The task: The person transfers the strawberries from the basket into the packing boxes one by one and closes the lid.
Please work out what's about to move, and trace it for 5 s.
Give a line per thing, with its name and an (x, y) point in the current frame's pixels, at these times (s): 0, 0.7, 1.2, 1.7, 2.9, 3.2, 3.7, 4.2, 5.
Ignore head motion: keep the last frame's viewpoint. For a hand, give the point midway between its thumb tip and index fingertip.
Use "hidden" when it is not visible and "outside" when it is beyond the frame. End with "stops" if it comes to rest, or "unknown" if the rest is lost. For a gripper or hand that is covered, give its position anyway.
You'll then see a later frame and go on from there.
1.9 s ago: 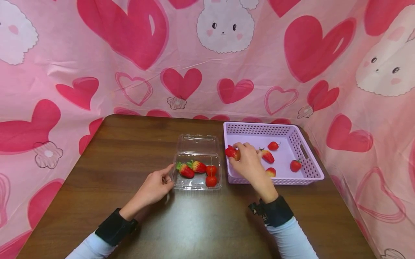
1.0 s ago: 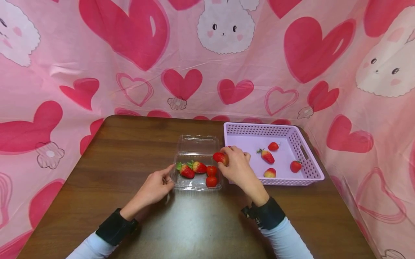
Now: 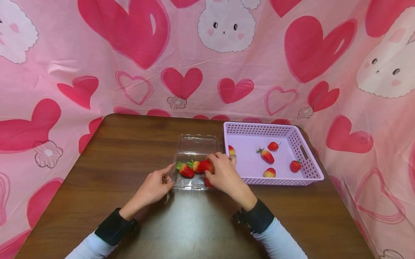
red strawberry with yellow top: (206, 166) (201, 170) (198, 173) (195, 176) (195, 178) stops
right hand: (205, 168) (200, 172) (196, 175) (194, 176) (194, 179) (194, 180) (194, 181) (194, 180) (205, 168)

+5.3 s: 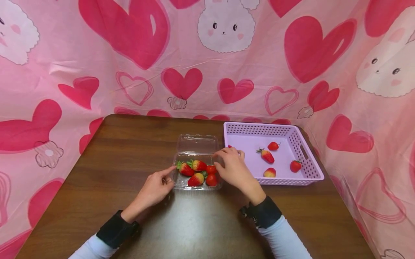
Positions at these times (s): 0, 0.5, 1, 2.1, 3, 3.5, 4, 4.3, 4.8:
small red and yellow strawberry: (270, 173) (270, 173) (270, 173) hidden hidden hidden hidden hidden (264, 164)
right hand: (214, 163) (227, 160) (235, 160) (255, 167) (267, 172) (266, 174) (265, 175) (265, 174) (262, 170)

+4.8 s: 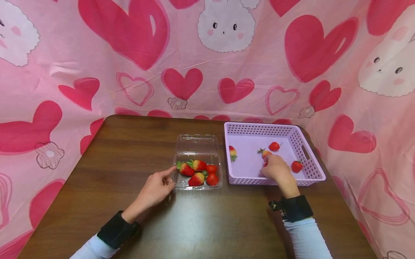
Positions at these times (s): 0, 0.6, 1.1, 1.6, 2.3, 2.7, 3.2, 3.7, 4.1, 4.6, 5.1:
small red and yellow strawberry: (265, 165) (259, 161) (253, 160) (248, 161) (243, 159) (239, 157) (234, 155) (225, 156) (218, 158) (210, 164) (205, 169)
right hand: (263, 170) (256, 162) (250, 162) (245, 162) (239, 160) (235, 158) (230, 155) (220, 158) (213, 161) (204, 167) (199, 170)

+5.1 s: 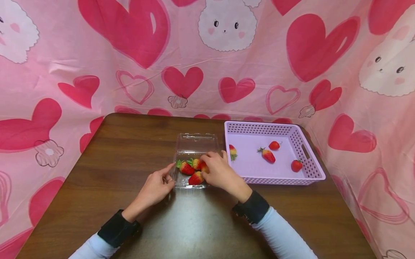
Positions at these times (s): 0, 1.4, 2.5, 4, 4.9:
right hand: (199, 169) (197, 172) (204, 161) (228, 148) (232, 152)

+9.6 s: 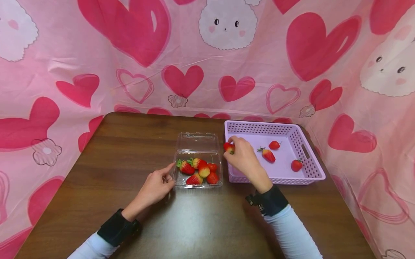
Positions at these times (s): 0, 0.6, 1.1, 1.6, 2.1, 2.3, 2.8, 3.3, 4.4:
red strawberry with green leaves: (229, 148) (221, 153) (215, 156) (210, 160) (202, 163) (199, 165) (192, 168) (187, 172) (184, 176)
right hand: (227, 149) (218, 154) (213, 158) (207, 162) (199, 166) (196, 167) (190, 171) (184, 175) (180, 178)

